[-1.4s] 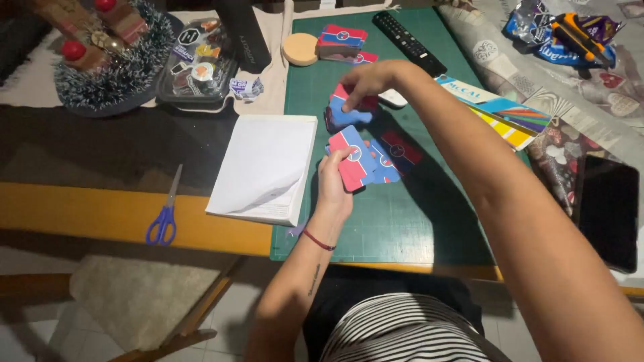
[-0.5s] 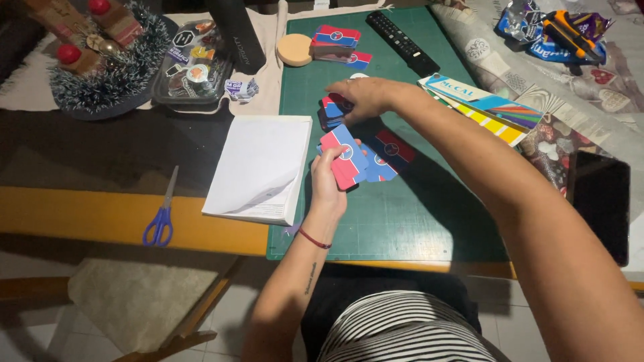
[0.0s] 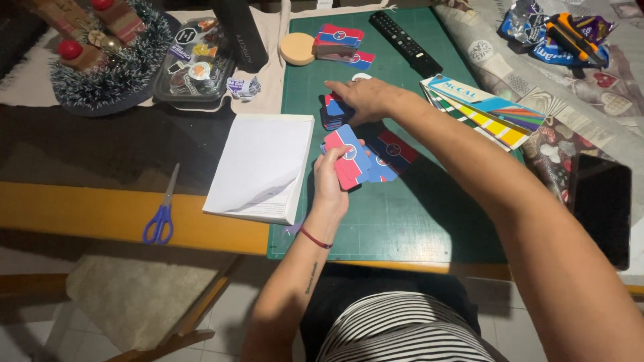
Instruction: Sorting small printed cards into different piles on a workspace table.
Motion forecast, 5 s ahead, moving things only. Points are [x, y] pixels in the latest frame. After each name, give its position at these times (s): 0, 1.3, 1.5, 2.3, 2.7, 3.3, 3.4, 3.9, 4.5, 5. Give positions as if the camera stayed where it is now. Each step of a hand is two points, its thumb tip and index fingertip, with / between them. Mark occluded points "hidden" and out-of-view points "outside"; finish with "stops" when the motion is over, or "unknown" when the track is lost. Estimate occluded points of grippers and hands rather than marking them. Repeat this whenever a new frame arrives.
small bunch of red and blue cards: [388, 158] [389, 166] [399, 163] [414, 229] [427, 263] [397, 152] [398, 154] [391, 154] [356, 107] [352, 106]
right hand: [352, 123]/[328, 84] [368, 168]/[387, 133] [378, 168]/[385, 134] [387, 292]/[383, 223] [417, 271]/[394, 255] [392, 154]/[388, 132] [395, 155]/[391, 138] [395, 156]/[391, 144] [374, 101]/[363, 93] [359, 93]/[362, 86]

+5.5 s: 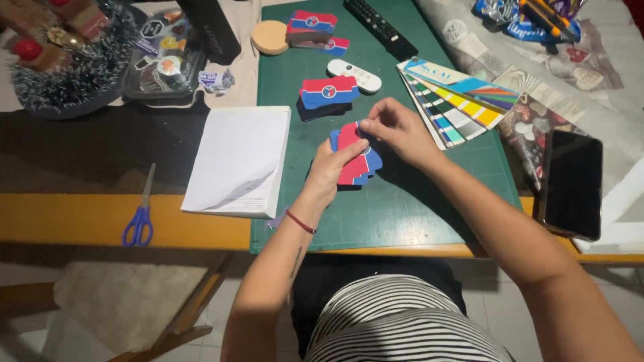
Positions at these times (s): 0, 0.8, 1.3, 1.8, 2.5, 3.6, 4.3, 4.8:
deck of red and blue cards: [354, 158] [337, 148] [332, 145] [338, 150] [323, 143] [333, 148] [340, 154] [340, 156]
red and blue card: [355, 146] [368, 135] [366, 145] hidden hidden hidden hidden hidden
red and blue card: hidden hidden hidden [351, 138] [368, 138] hidden hidden hidden
left hand: [366, 143]/[359, 137] [347, 131]/[341, 126] [335, 129]/[334, 121] [352, 134]/[347, 128] [334, 127]/[329, 115] [345, 133]/[339, 120] [356, 140]/[349, 132] [356, 143]/[349, 138]
right hand: [360, 125]/[367, 120] [356, 131]/[362, 132] [364, 147]/[374, 119] [351, 148]/[366, 133] [363, 137]/[374, 139] [373, 133]/[390, 139] [367, 126]/[377, 132] [365, 136]/[369, 113]

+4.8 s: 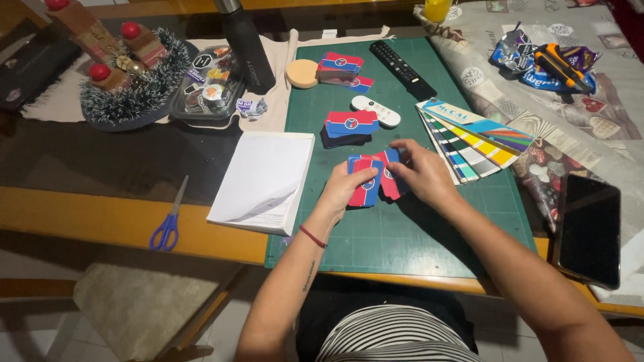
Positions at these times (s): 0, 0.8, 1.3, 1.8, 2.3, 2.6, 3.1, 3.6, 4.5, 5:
red and blue card: hidden hidden hidden hidden hidden hidden hidden [372, 172] [374, 171] [393, 166]
left hand: [379, 172]/[373, 167] [371, 164]/[367, 156] [373, 161]/[367, 154] [375, 170]/[373, 159] [374, 161]/[378, 156] [377, 166]/[370, 159] [377, 167]/[369, 159] [378, 162]/[372, 160] [379, 169]/[371, 157] [374, 162]/[364, 155]
right hand: [388, 166]/[393, 145] [393, 166]/[400, 150] [375, 175]/[384, 145] [362, 211]/[355, 154] [358, 255]/[348, 183] [365, 254]/[359, 189] [378, 172]/[392, 148] [376, 182]/[387, 158] [378, 169]/[386, 164] [387, 159]/[386, 147]

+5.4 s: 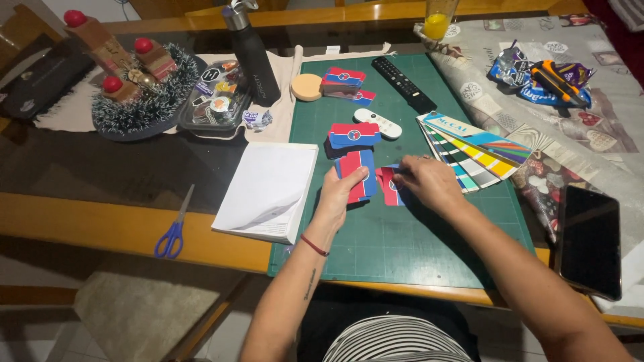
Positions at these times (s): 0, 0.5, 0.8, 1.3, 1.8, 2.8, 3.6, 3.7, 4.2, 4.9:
deck of red and blue cards: [355, 177] [370, 187] [367, 184] [361, 181] [359, 178] [365, 186] [355, 181] [363, 186] [370, 188] [373, 185]
red and blue card: hidden [376, 184] [380, 178] [386, 173] [401, 165] hidden hidden hidden hidden hidden
red and blue card: hidden hidden hidden hidden hidden [384, 178] [396, 185] hidden hidden hidden
left hand: [370, 167]/[360, 161] [386, 184]/[377, 171] [379, 176]/[371, 169] [378, 172]/[369, 165] [374, 169]/[364, 163] [383, 176]/[375, 170] [361, 162]/[363, 167] [373, 168]/[370, 171] [378, 181]/[380, 177] [383, 183]/[380, 173]
right hand: [401, 179]/[405, 174] [381, 176]/[396, 175] [389, 167]/[395, 179] [396, 162]/[398, 170] [408, 152]/[400, 140] [390, 170]/[395, 178] [398, 171]/[404, 154] [380, 190]/[386, 146] [372, 218]/[370, 155] [382, 177]/[394, 171]

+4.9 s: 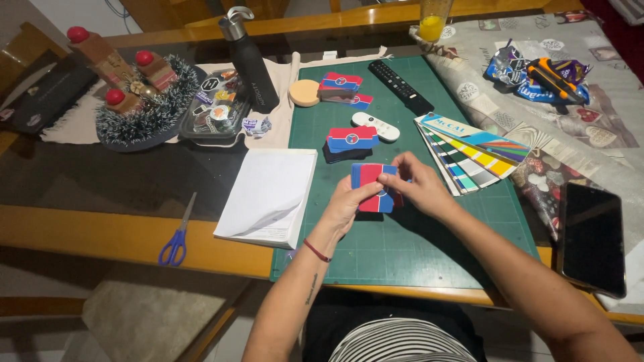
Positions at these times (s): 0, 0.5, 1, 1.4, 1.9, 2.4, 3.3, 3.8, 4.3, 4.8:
deck of red and blue cards: [371, 188] [368, 186] [370, 188] [370, 187] [357, 176] [361, 181] [356, 182] [368, 188] stops
red and blue card: [379, 187] [385, 182] [391, 184] [395, 176] [406, 175] hidden hidden hidden hidden hidden
red and blue card: hidden hidden hidden hidden [371, 171] [380, 179] [397, 190] hidden hidden hidden
left hand: [381, 186]/[378, 176] [381, 181]/[375, 172] [384, 186]/[377, 175] [383, 184]/[376, 173] [367, 166]/[358, 161] [377, 176]/[369, 170] [363, 171]/[361, 169] [380, 185]/[373, 174] stops
right hand: [380, 179]/[392, 173] [388, 166]/[392, 186] [394, 166]/[398, 166] [401, 159]/[395, 157] [404, 156]/[412, 163] [399, 157]/[404, 162] [400, 169]/[407, 159] [382, 177]/[388, 183] [384, 172]/[388, 186] [389, 174]/[395, 169]

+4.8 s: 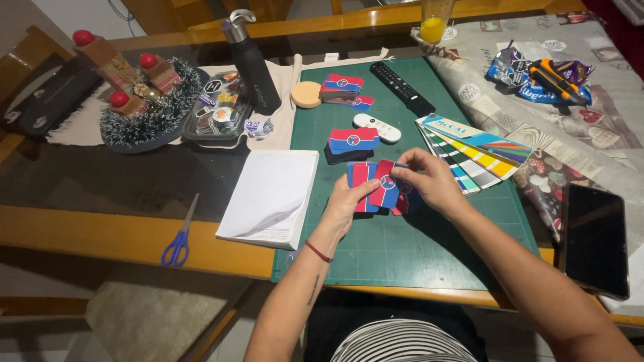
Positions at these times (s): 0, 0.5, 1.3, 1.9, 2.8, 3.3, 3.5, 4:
deck of red and blue cards: [364, 188] [362, 186] [352, 182] [361, 187] [361, 193] [367, 186] [371, 187] [373, 188]
red and blue card: [386, 184] [397, 168] [402, 191] hidden hidden hidden hidden hidden
red and blue card: hidden [384, 189] [376, 178] [392, 183] hidden hidden hidden hidden
left hand: [380, 182]/[371, 174] [379, 179]/[370, 170] [367, 172]/[358, 167] [378, 178]/[370, 172] [383, 185]/[377, 177] [381, 182]/[379, 175] [382, 183]/[378, 177] [387, 186]/[382, 174]
right hand: [389, 175]/[396, 169] [401, 157]/[396, 146] [403, 170]/[407, 157] [394, 170]/[388, 169] [358, 229]/[358, 168] [371, 208]/[376, 152] [377, 185]/[385, 152] [384, 178]/[393, 183]

